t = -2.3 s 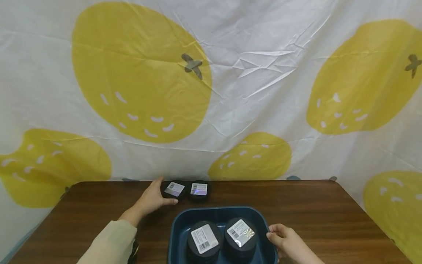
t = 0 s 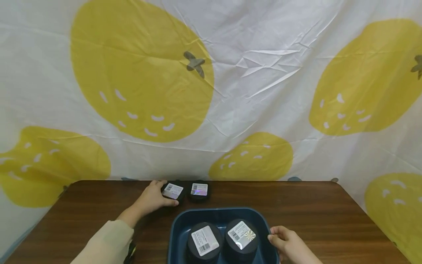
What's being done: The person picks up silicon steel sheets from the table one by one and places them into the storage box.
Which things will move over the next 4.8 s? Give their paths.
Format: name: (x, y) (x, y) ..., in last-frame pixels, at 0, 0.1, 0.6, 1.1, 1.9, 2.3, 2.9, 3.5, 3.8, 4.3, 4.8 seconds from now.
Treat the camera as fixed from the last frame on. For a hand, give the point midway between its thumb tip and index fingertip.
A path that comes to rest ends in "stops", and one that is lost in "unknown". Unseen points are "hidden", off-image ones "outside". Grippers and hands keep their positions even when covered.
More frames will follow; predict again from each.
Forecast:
black round disc with barcode label: (173, 191) (172, 192) (170, 195) (167, 198) (170, 197) (176, 200) (184, 208) (195, 216) (200, 222) (205, 231) (206, 233)
left hand: (173, 188) (171, 189) (169, 191) (166, 193) (170, 191) (176, 194) (184, 201) (193, 209) (197, 214) (202, 222) (203, 224)

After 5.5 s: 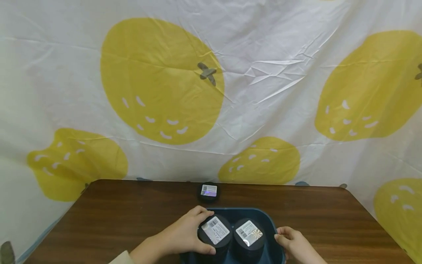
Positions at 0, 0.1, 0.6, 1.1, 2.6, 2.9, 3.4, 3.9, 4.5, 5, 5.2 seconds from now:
left hand: (212, 224) (212, 224) (212, 224) (212, 223) (199, 208) (193, 205) (187, 199) (183, 196) unknown

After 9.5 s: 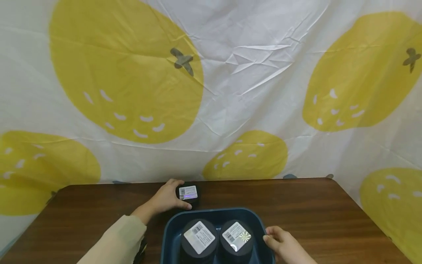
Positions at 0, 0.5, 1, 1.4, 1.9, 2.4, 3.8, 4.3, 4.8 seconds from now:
black round disc with holographic label: (188, 194) (187, 192) (188, 191) (188, 194) (189, 197) (194, 204) (198, 230) stops
left hand: (186, 189) (186, 187) (187, 187) (187, 190) (188, 192) (192, 199) (196, 223) stops

